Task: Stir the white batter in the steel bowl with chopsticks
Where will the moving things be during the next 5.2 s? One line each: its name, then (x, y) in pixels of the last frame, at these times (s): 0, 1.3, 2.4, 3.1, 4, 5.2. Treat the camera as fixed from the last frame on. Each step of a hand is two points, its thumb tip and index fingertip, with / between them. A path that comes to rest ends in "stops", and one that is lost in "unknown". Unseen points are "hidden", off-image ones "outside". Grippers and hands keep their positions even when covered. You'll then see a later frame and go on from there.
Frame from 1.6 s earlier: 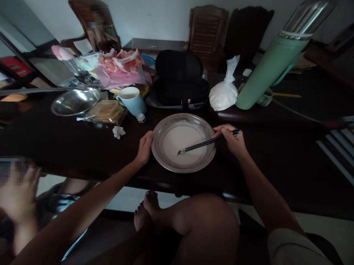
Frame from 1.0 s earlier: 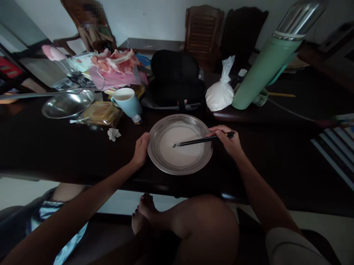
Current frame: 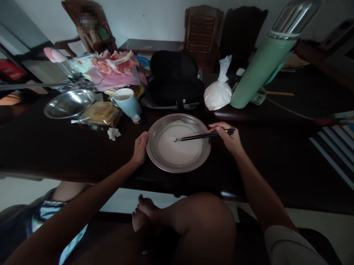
pair of black chopsticks: (205, 135) (200, 139) (210, 138) (201, 139) (201, 139) (207, 143)
right hand: (216, 126)/(210, 127) (211, 130)/(205, 131) (223, 123)/(215, 125) (212, 130)/(206, 131) (212, 130)/(206, 131) (219, 126)/(210, 130)

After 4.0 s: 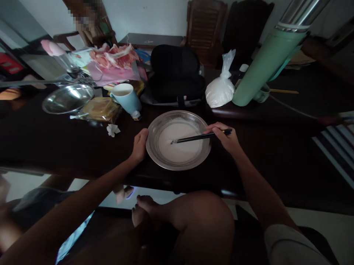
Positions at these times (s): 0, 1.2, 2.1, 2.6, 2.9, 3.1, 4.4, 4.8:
pair of black chopsticks: (201, 137) (208, 140) (208, 140) (202, 140) (211, 135) (201, 139) (202, 140) (206, 141)
right hand: (213, 128)/(206, 129) (220, 123)/(211, 127) (220, 123)/(211, 126) (214, 126)/(207, 129) (222, 121)/(214, 124) (213, 128)/(206, 129) (214, 127)/(207, 129) (218, 124)/(210, 127)

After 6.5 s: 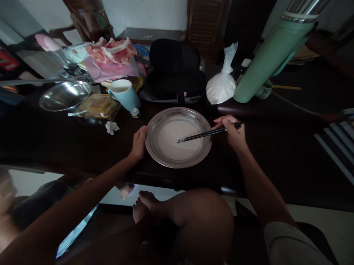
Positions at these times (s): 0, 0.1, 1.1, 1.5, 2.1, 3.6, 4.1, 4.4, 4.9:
pair of black chopsticks: (210, 133) (208, 138) (200, 136) (201, 137) (205, 131) (210, 134) (210, 135) (205, 130) (206, 131)
right hand: (222, 119)/(214, 122) (220, 121)/(211, 125) (213, 125)/(206, 126) (214, 125)/(207, 126) (217, 121)/(210, 123) (223, 118)/(215, 122) (223, 119)/(214, 123) (216, 122)/(210, 124) (219, 120)/(211, 123)

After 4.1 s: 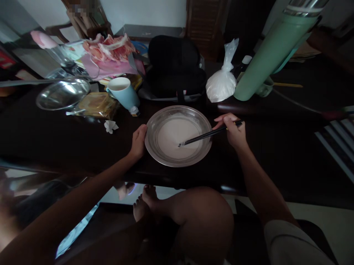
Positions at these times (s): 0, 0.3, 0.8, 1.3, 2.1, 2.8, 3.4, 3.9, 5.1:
pair of black chopsticks: (210, 134) (205, 129) (206, 130) (209, 130) (204, 131) (204, 137) (202, 132) (204, 131) (201, 136)
right hand: (223, 117)/(214, 121) (217, 120)/(210, 122) (219, 118)/(211, 121) (222, 117)/(214, 121) (216, 120)/(209, 124) (216, 121)/(208, 125) (214, 123)/(207, 124) (216, 120)/(209, 122) (213, 124)/(206, 126)

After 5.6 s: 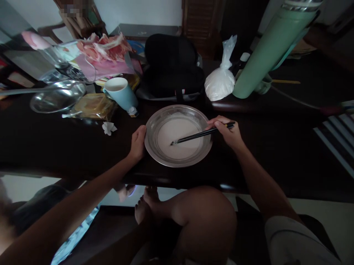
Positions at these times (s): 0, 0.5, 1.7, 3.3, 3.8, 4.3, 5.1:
pair of black chopsticks: (202, 133) (202, 133) (206, 135) (206, 131) (212, 129) stops
right hand: (215, 121)/(208, 123) (214, 123)/(207, 125) (219, 118)/(210, 121) (219, 119)/(211, 121) (226, 115)/(216, 117) stops

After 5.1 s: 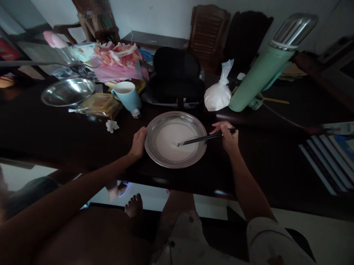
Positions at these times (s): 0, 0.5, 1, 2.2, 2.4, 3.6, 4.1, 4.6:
pair of black chopsticks: (206, 138) (201, 141) (199, 137) (197, 140) (205, 139) (204, 137) (204, 141) (200, 142)
right hand: (219, 125)/(210, 127) (215, 127)/(207, 129) (213, 128)/(206, 128) (211, 130)/(204, 130) (217, 126)/(208, 128) (216, 126)/(208, 128) (216, 127)/(208, 128) (213, 129)/(206, 129)

